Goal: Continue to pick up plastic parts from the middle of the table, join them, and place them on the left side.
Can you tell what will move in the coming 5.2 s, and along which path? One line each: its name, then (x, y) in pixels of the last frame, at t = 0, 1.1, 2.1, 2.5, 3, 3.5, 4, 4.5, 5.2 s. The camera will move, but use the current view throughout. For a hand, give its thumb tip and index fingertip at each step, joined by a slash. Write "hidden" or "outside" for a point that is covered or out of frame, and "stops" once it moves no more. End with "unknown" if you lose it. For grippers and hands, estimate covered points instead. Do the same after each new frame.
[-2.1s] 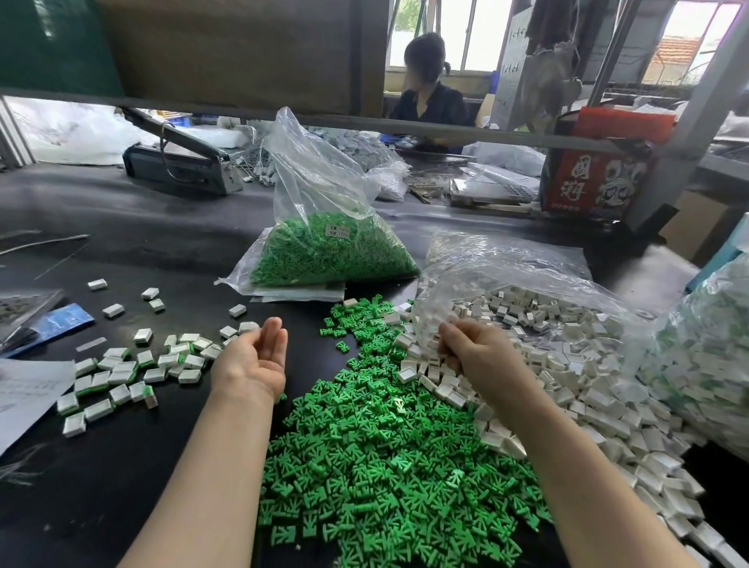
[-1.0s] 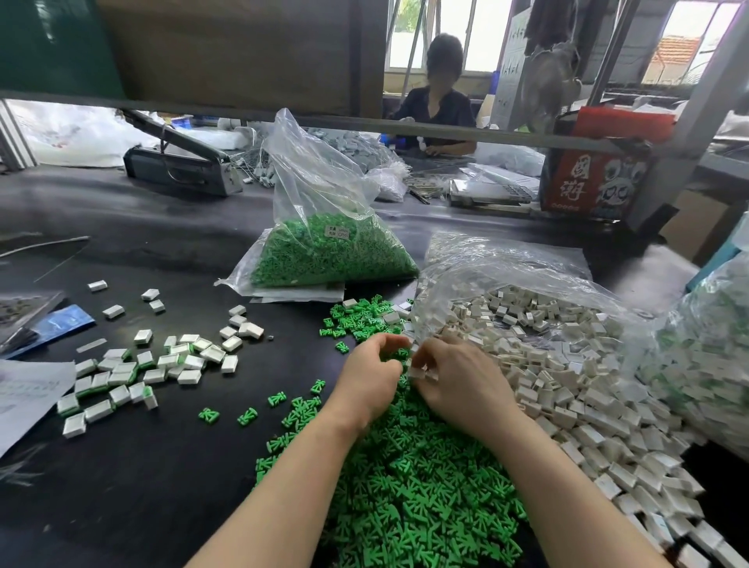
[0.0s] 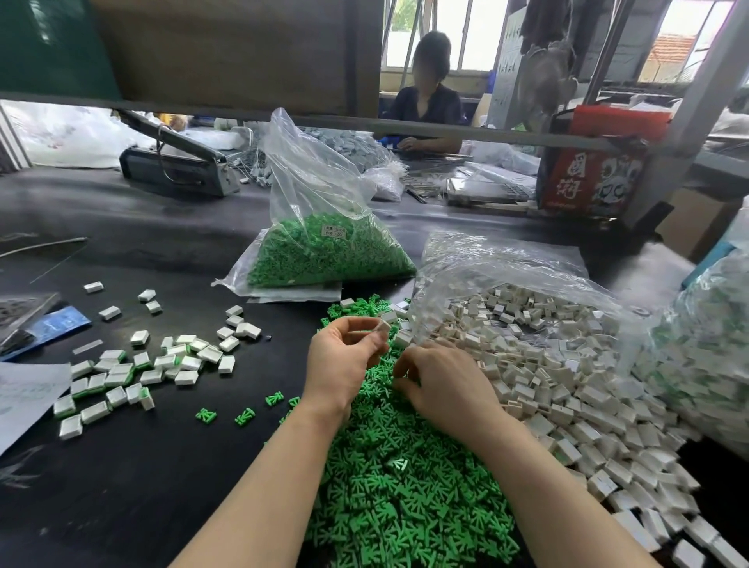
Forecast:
white plastic housing: (382, 329) (402, 322) (388, 313) (401, 314) (403, 320) (403, 329) (406, 327) (406, 329) (411, 320)
left hand: (389, 326)/(380, 325) (411, 333)/(401, 321) (389, 315)/(384, 305) (406, 322)/(405, 309) (408, 324)/(407, 317) (408, 333)/(402, 329) (412, 332)/(408, 327) (411, 338)/(411, 329) (409, 325)/(412, 317)
right hand: (387, 372)/(390, 362) (414, 325)/(422, 316) (417, 322)/(422, 310) (418, 319)/(423, 307) (415, 325)/(420, 313) (415, 333)/(411, 333) (414, 329)/(412, 322) (411, 333)/(410, 328) (419, 316)/(404, 328)

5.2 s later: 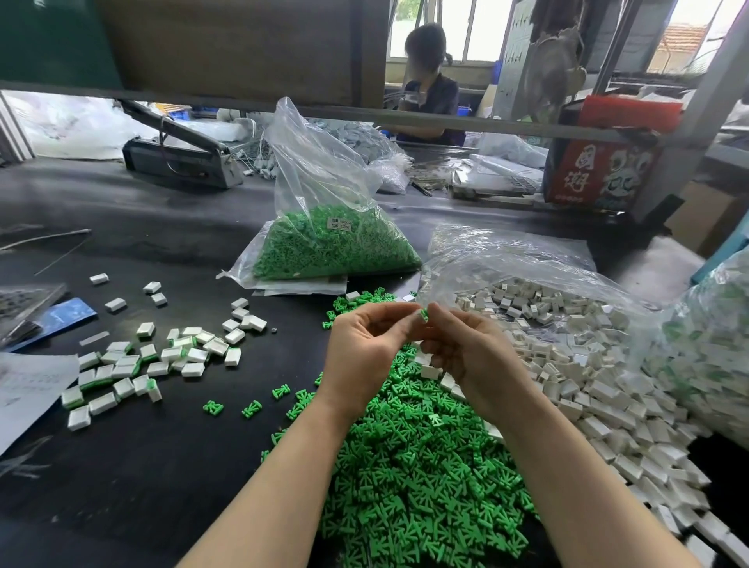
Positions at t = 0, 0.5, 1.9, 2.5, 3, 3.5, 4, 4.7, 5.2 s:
left hand: (417, 318)/(420, 310) (413, 308)/(410, 300) (415, 325)/(407, 308) (415, 325)/(398, 315) (415, 326)/(398, 316) (415, 326)/(397, 318) stops
right hand: (428, 309)/(412, 322) (422, 320)/(418, 310) (412, 328)/(400, 299) stops

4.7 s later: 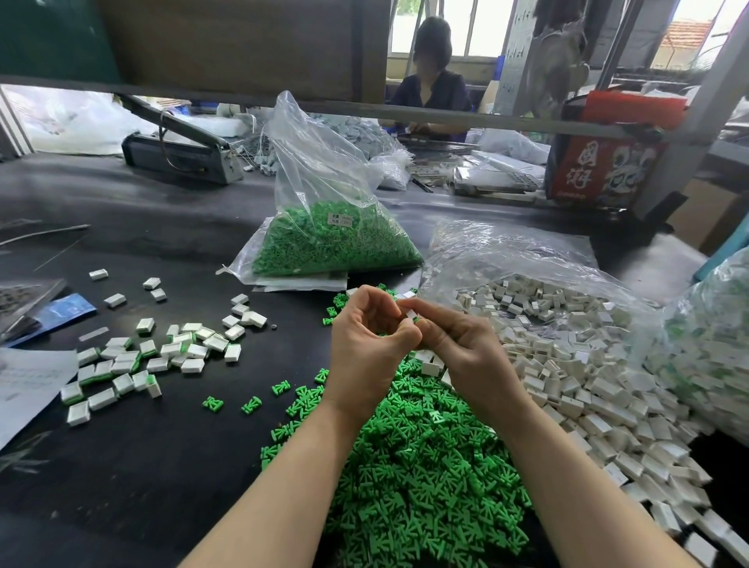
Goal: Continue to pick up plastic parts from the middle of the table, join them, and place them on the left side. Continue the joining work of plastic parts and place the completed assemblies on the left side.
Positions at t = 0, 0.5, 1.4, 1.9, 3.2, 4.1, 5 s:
white plastic housing: (412, 315) (414, 316) (418, 305) (418, 304) (221, 323) stops
white plastic housing: hidden hidden hidden hidden (419, 354) (370, 304) (398, 302)
green plastic clip: hidden hidden hidden hidden hidden (394, 369) (417, 306)
left hand: (417, 324)/(399, 316) (420, 324)/(401, 318) (407, 309)/(414, 302) (407, 310)/(414, 302) (390, 327)/(397, 323) (381, 303)/(377, 290) (393, 315)/(395, 294)
right hand: (412, 321)/(398, 299) (414, 323)/(400, 300) (413, 312)/(398, 296) (413, 313)/(396, 299) (417, 351)/(419, 347) (389, 382)/(383, 356) (416, 323)/(424, 306)

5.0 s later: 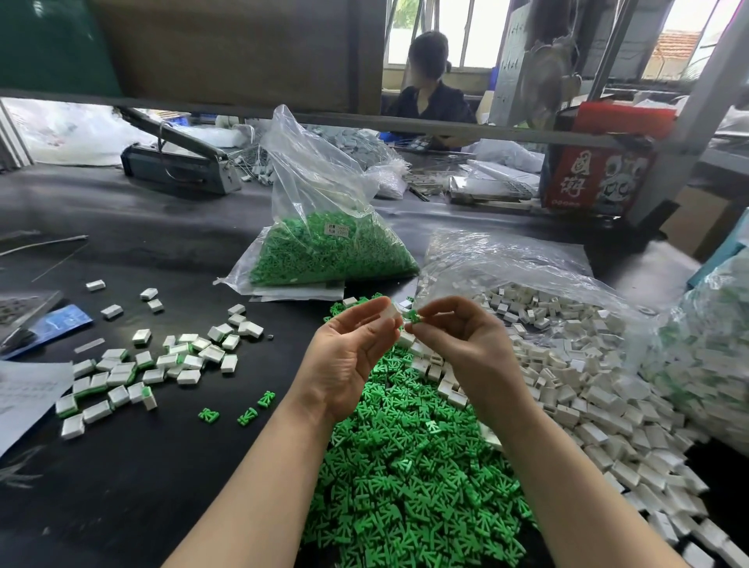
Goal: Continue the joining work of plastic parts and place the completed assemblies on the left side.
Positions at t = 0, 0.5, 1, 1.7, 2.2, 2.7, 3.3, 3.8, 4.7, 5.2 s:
white plastic housing: (393, 312) (405, 315) (408, 314) (411, 329) (413, 346) (414, 354) (413, 348) (410, 343) (416, 320) (411, 325)
left hand: (389, 325)/(390, 304) (403, 326)/(406, 309) (410, 325)/(409, 312) (411, 334)/(412, 358) (411, 345)/(421, 365) (413, 357)/(415, 378) (414, 356)/(416, 378) (417, 350)/(428, 371) (415, 319)/(416, 314) (414, 323)/(417, 317)
right hand: (411, 333)/(418, 316) (421, 321)/(422, 312) (414, 327)/(414, 314) (416, 328)/(424, 359) (416, 343)/(428, 366) (414, 354)/(424, 376) (411, 354)/(421, 380) (406, 348)/(407, 375) (427, 302)/(390, 329) (419, 315)/(394, 339)

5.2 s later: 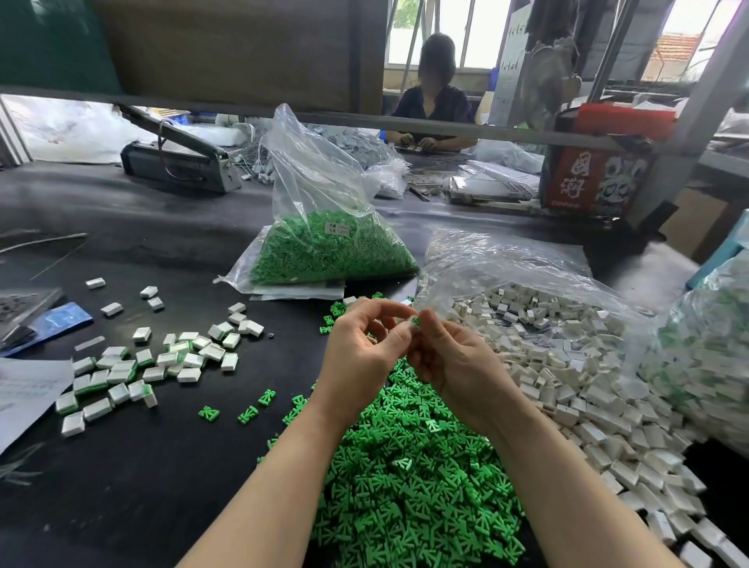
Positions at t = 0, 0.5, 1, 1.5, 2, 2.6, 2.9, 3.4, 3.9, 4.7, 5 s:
left hand: (415, 322)/(418, 316) (410, 326)/(415, 316) (409, 326)/(415, 309) (406, 326)/(417, 310) (409, 328)/(413, 313) (408, 332)/(420, 319) (410, 331)/(423, 320) (412, 341)/(421, 331) stops
right hand: (420, 314)/(395, 339) (414, 322)/(391, 332) (413, 320)/(401, 335) (410, 323)/(399, 339) (404, 325)/(386, 337) (408, 325)/(385, 335) (409, 327)/(391, 339) (411, 327)/(387, 346) (410, 325)/(392, 357) (410, 330)/(404, 368) (413, 324)/(393, 360)

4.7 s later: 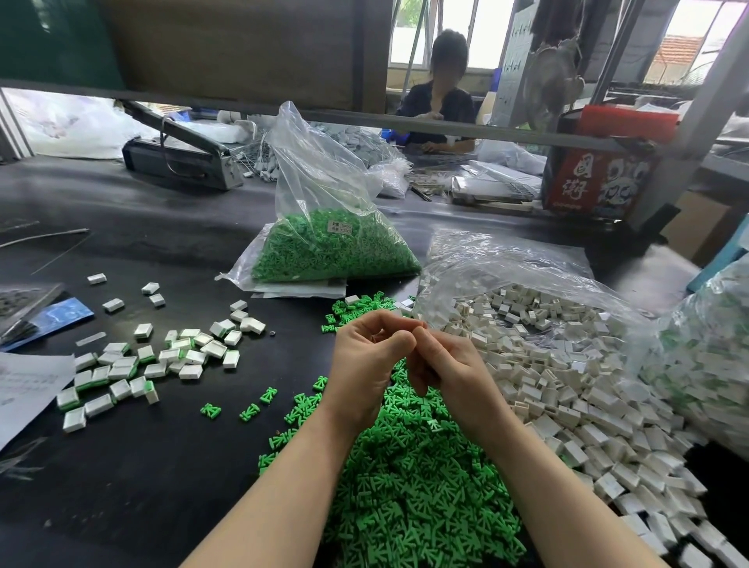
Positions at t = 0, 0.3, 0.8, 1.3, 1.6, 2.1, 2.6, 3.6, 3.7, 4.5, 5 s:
white plastic housing: hidden hidden (416, 318) (335, 307) (268, 316) (262, 321) (256, 326) stops
white plastic housing: hidden hidden hidden (421, 364) (421, 364) (421, 365) (424, 367) (413, 331) (403, 327) (394, 313) (411, 319)
green plastic clip: hidden hidden hidden hidden hidden hidden hidden hidden hidden (417, 332) (426, 310)
left hand: (414, 343)/(424, 336) (414, 342)/(425, 333) (414, 319)/(415, 309) (331, 309)/(337, 310) (276, 320)/(279, 316) (246, 319)/(252, 310) (359, 325)/(372, 323) (417, 335)/(423, 335) (408, 331)/(408, 323) (398, 317)/(406, 302) (412, 322)/(412, 311)
right hand: (413, 329)/(407, 368) (416, 324)/(396, 359) (425, 322)/(407, 360) (433, 318)/(423, 355) (429, 335)/(433, 367) (418, 362)/(414, 349) (436, 356)/(434, 355) (408, 340)/(411, 334) (405, 341)/(410, 331) (422, 335)/(416, 327) (434, 321)/(430, 312)

